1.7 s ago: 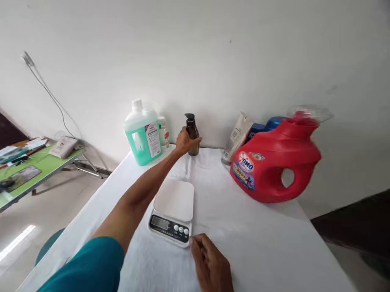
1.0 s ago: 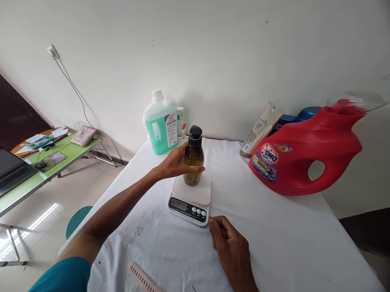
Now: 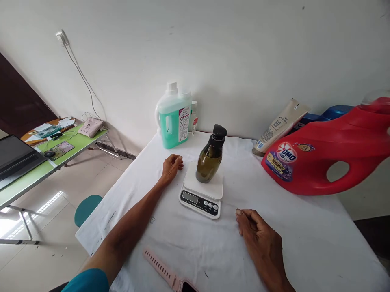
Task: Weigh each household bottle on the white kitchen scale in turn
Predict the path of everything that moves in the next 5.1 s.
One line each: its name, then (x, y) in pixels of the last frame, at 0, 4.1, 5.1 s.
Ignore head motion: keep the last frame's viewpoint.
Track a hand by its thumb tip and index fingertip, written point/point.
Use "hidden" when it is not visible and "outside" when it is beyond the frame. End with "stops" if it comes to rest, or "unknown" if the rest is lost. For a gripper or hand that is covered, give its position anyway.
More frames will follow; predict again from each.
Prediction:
red detergent jug: (326, 152) (316, 159) (212, 153)
left hand: (184, 155)/(182, 160) (334, 156)/(291, 165) (203, 138)/(178, 154)

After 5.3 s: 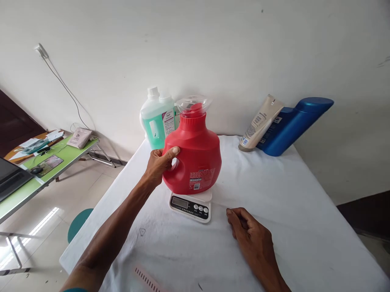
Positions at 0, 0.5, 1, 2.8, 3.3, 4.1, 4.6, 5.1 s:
red detergent jug: (193, 157) (195, 156) (193, 156) (191, 155) (147, 144) (152, 144) stops
left hand: (180, 146)/(161, 162) (181, 151)/(165, 166) (155, 148)/(161, 166) (170, 143)/(163, 161) (133, 136)/(129, 153) (139, 138)/(136, 144) (279, 133)/(250, 109) (274, 135)/(258, 118)

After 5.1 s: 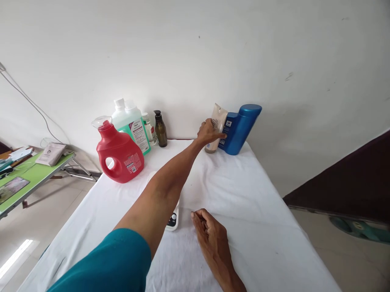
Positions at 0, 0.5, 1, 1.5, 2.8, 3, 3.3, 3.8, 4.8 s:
beige squeeze tube: (216, 127) (186, 138) (154, 162) (156, 160) (159, 159) (159, 159) (161, 157) (120, 169) (127, 168)
left hand: (226, 138)/(214, 124) (200, 152)/(183, 137) (166, 179)/(151, 162) (164, 183)/(153, 155) (136, 181)/(135, 182) (153, 198)/(141, 165) (165, 191)/(160, 165) (133, 192)/(122, 180) (136, 188)/(122, 178)
right hand: (192, 211)/(197, 229) (190, 212)/(196, 228) (188, 214)/(194, 227) (188, 214)/(194, 227) (187, 215)/(194, 227) (188, 215)/(194, 226) (186, 216)/(195, 226) (188, 216)/(196, 226) (220, 140)/(252, 131)

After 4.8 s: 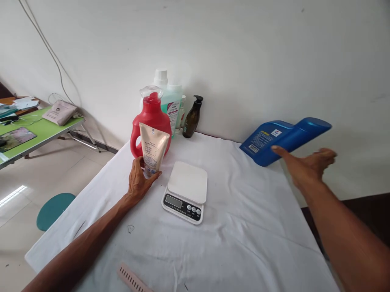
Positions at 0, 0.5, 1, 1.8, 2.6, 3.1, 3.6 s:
blue plastic bottle: (280, 140) (268, 146) (251, 154) (211, 160) (217, 160) (221, 158) (221, 158)

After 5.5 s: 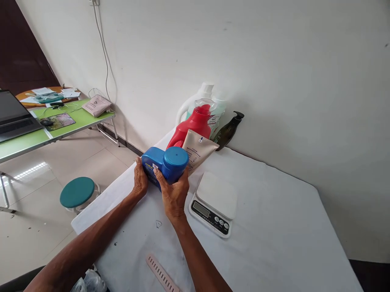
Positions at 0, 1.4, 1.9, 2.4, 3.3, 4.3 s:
dark olive pump bottle: (227, 132) (230, 128) (260, 157) (255, 178) (245, 179) (240, 179)
blue plastic bottle: (165, 165) (178, 165) (179, 163) stops
left hand: (137, 157)/(148, 163) (152, 152)/(162, 158) (152, 151)/(163, 159) (156, 157)/(157, 151) (201, 237)/(196, 188) (200, 234)/(197, 185)
right hand: (156, 166)/(173, 162) (221, 128)/(230, 126) (248, 151)/(260, 146) (238, 176)/(245, 166) (277, 180)/(258, 171) (276, 204)/(253, 199)

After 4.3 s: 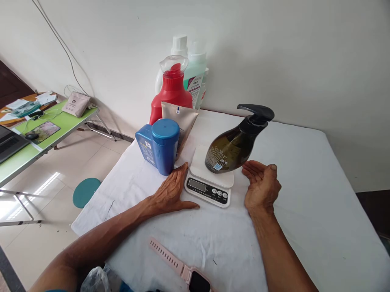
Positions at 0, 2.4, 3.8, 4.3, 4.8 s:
dark olive pump bottle: (233, 146) (311, 102) (292, 101) stops
small clear bottle with white cap: (203, 86) (203, 86) (209, 87) (236, 116) (222, 142)
left hand: (199, 211)/(189, 164) (201, 209)/(188, 164) (205, 210)/(191, 164) (200, 206)/(190, 163) (199, 202)/(189, 163)
right hand: (275, 164)/(250, 163) (281, 103)/(330, 93) (198, 83)/(202, 83) (241, 109)/(248, 108) (223, 135)/(228, 132)

